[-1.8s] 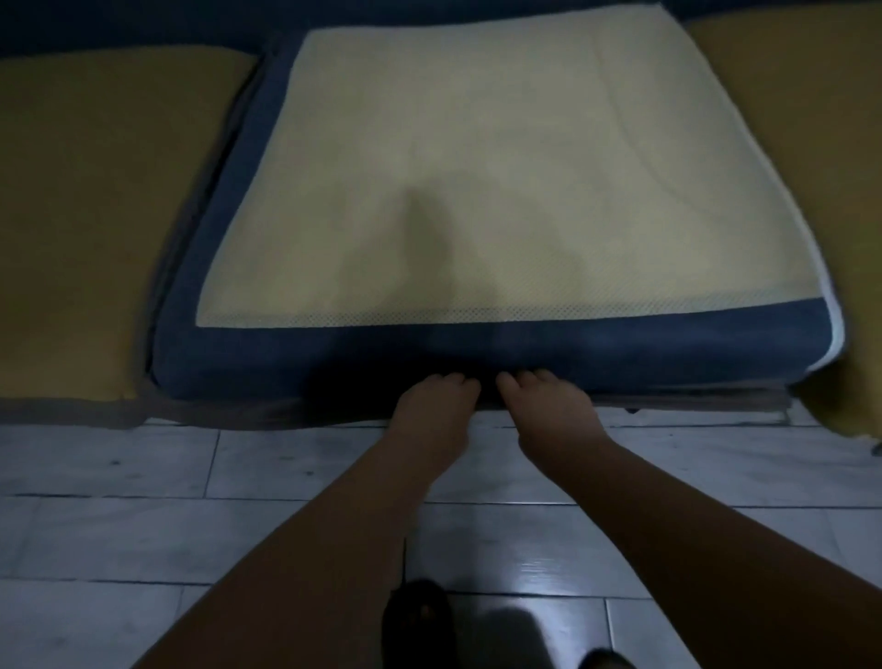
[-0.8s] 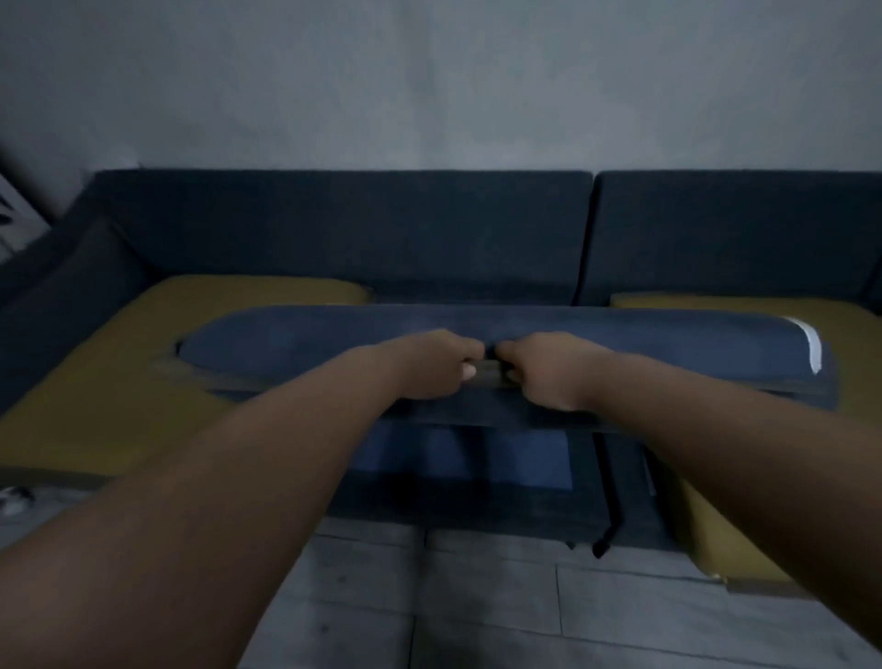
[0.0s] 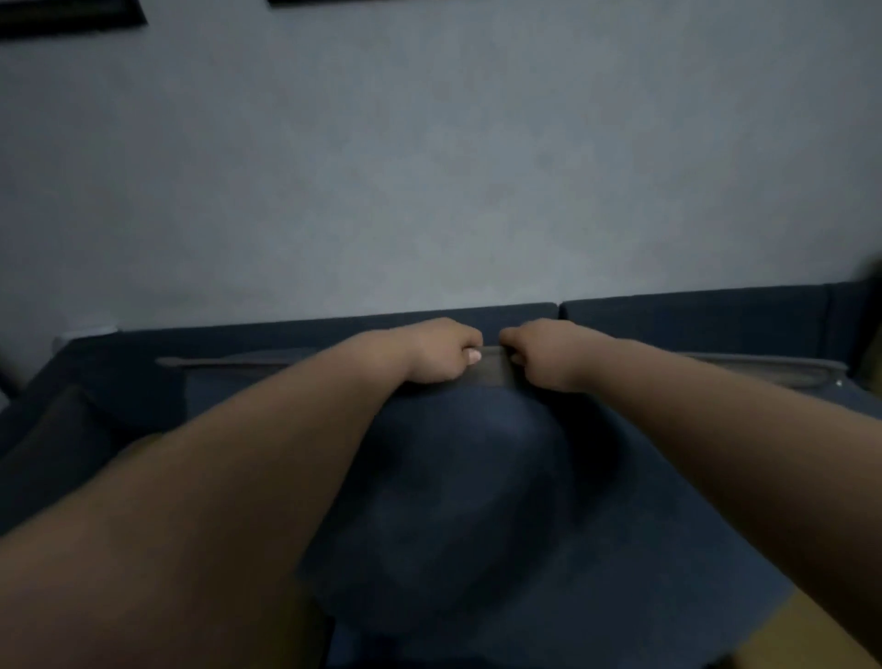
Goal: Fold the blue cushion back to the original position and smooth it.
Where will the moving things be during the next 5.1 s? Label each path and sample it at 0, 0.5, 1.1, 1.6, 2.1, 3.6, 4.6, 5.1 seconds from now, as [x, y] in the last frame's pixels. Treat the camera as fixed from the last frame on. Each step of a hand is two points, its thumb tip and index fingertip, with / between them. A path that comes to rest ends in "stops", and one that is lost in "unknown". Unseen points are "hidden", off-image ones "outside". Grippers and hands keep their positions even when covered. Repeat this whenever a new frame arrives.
blue seat cushion with beige underside: [524, 517] [509, 376] [489, 351] [462, 396] [469, 434] [478, 461] stops
left hand: [477, 351]/[470, 362] [466, 289]/[456, 293] [468, 292]/[458, 302] [441, 364]/[434, 374] [453, 392]/[451, 395] [460, 443]/[456, 430] [375, 519]/[369, 502] [194, 497]/[187, 474]
right hand: [512, 350]/[509, 354] [511, 288]/[508, 286] [490, 289]/[497, 295] [459, 358]/[464, 368] [473, 391]/[478, 397] [478, 434]/[479, 423] [412, 462]/[428, 479] [243, 473]/[245, 449]

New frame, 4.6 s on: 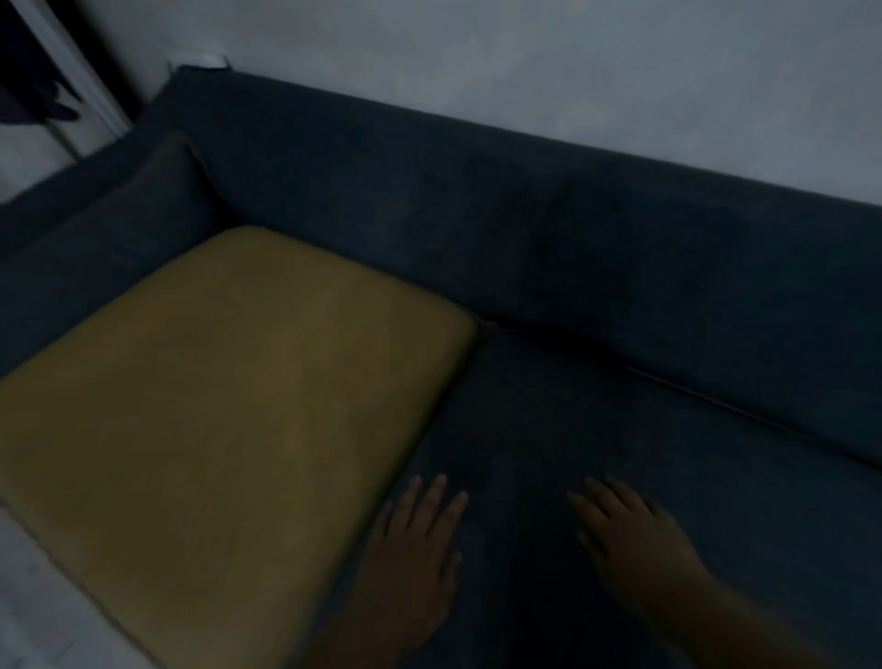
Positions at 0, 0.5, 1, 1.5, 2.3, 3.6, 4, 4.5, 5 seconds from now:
left hand: [456, 571]/[459, 514] [150, 403]/[164, 345] [63, 298]/[77, 258] [96, 231]/[117, 212] [202, 215]/[214, 197] [292, 255]/[303, 240] [316, 250]/[328, 233] [342, 263]/[354, 252] [379, 285]/[390, 275]
right hand: [570, 506]/[581, 521] [255, 384]/[278, 335] [136, 308]/[158, 271] [139, 250]/[161, 226] [217, 234]/[234, 212] [303, 253]/[322, 243] [330, 254]/[348, 238] [353, 264]/[371, 250] [399, 287]/[418, 282]

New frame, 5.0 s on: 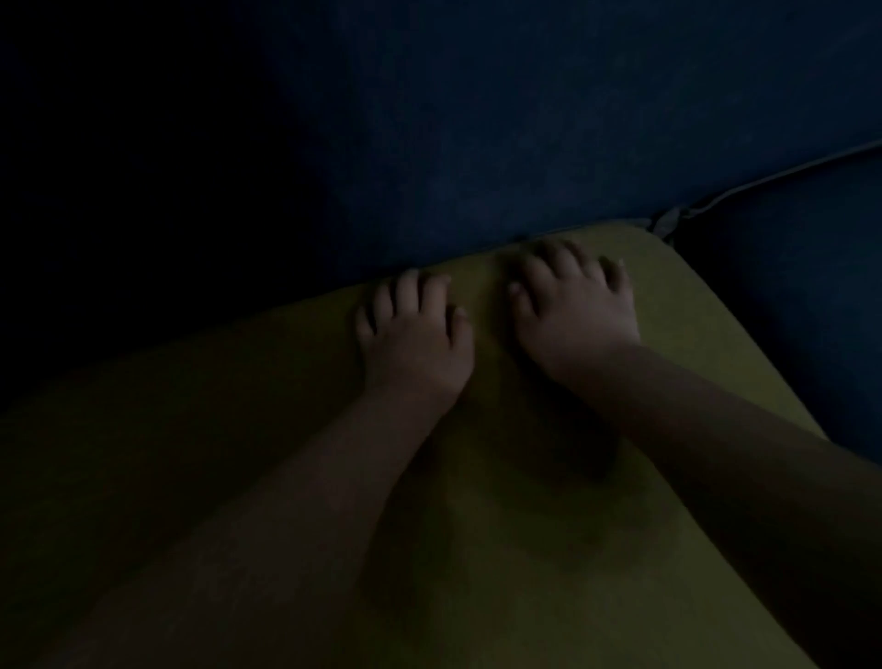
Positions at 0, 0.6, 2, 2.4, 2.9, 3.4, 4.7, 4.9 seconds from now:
left hand: [457, 306]/[442, 271] [605, 283]/[593, 237] [520, 528]/[508, 450] [420, 595]/[423, 503] [334, 573]/[331, 491] [89, 626]/[90, 533] outside outside
right hand: [514, 279]/[520, 240] [622, 277]/[628, 234] [624, 537]/[628, 452] [538, 535]/[554, 438] [357, 567]/[369, 475] [131, 601]/[145, 514] outside outside

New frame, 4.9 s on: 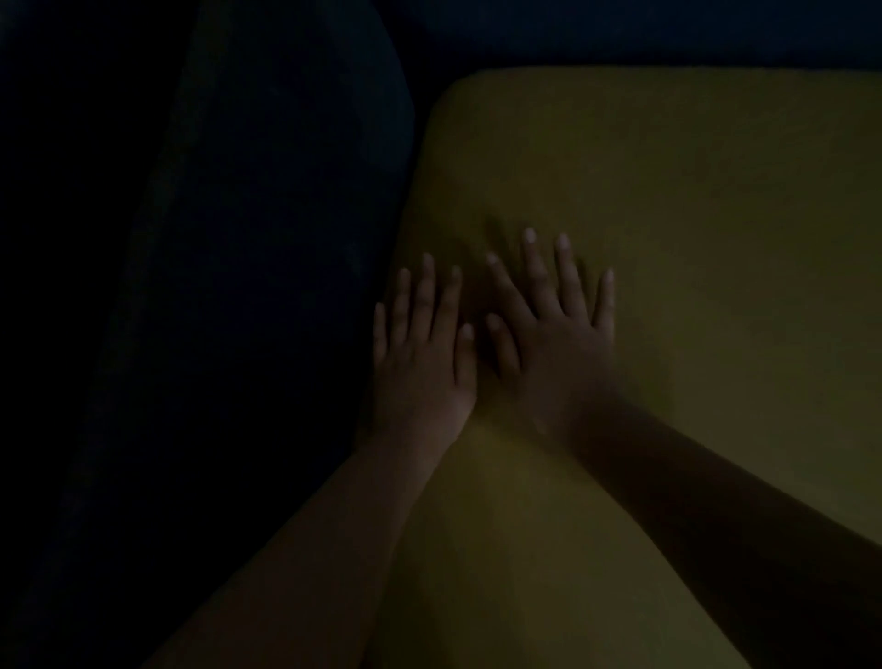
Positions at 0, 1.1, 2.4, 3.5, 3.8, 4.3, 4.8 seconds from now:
left hand: [467, 326]/[450, 267] [627, 488]/[595, 415] outside outside outside outside outside
right hand: [494, 317]/[496, 254] [687, 467]/[681, 393] outside outside outside outside outside

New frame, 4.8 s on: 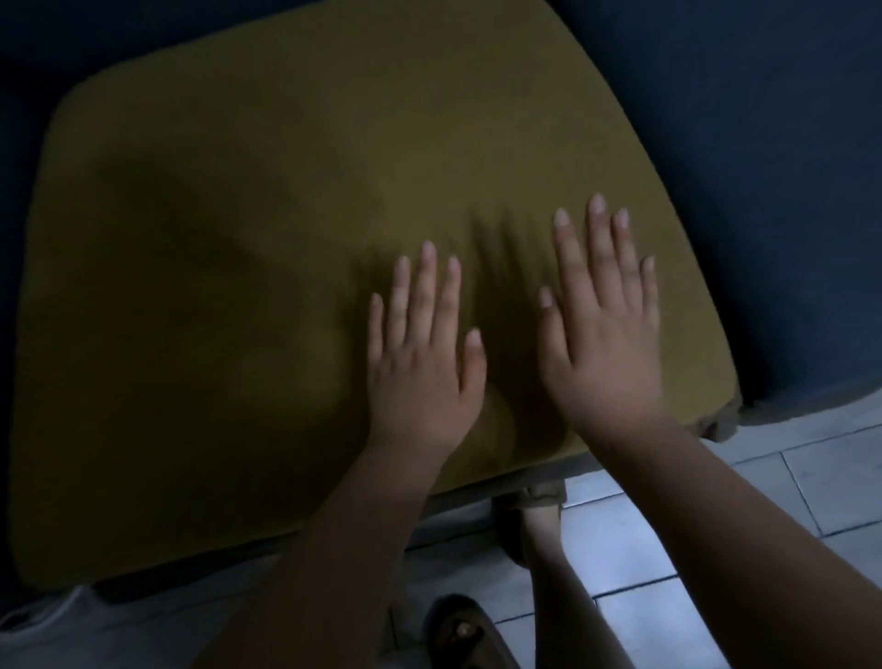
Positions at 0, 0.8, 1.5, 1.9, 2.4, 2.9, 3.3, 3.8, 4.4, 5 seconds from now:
left hand: [470, 335]/[447, 271] [274, 405]/[256, 357] [151, 428]/[130, 391] outside [62, 454]/[35, 418] [28, 557]/[19, 506] [80, 569]/[23, 536] [179, 530]/[142, 478] [390, 473]/[367, 404] [557, 425]/[533, 360]
right hand: [549, 295]/[563, 223] [312, 380]/[309, 330] [223, 412]/[217, 361] outside [53, 462]/[52, 411] [56, 529]/[47, 471] [144, 556]/[93, 505] [222, 535]/[184, 474] [415, 479]/[404, 406] [609, 407]/[628, 339]

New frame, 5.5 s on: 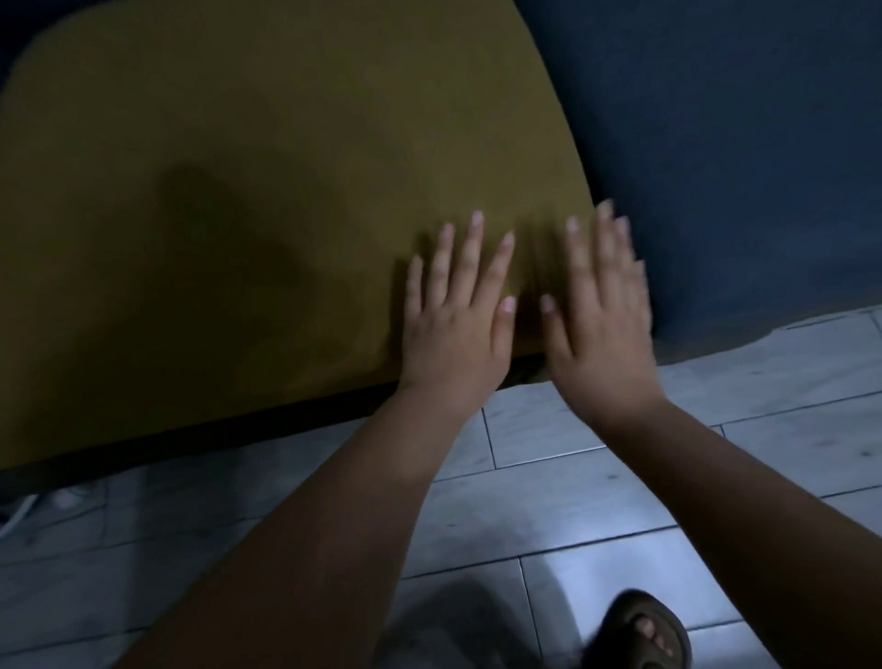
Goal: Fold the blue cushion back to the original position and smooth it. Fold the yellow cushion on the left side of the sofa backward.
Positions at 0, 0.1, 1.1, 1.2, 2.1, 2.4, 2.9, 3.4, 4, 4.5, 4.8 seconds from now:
yellow seat cushion with beige underside: [283, 193] [283, 193] [283, 193] [283, 193] [314, 180] [299, 168] [242, 145] outside outside [262, 2] [294, 78]
left hand: [506, 297]/[502, 235] [544, 284]/[542, 206] [339, 466]/[332, 441] [332, 438]/[325, 423] [219, 429]/[207, 414] [171, 391]/[130, 417] unknown
right hand: [552, 293]/[577, 218] [590, 278]/[642, 204] [358, 471]/[330, 440] [349, 469]/[342, 435] [325, 430]/[288, 412] [279, 389]/[250, 375] unknown

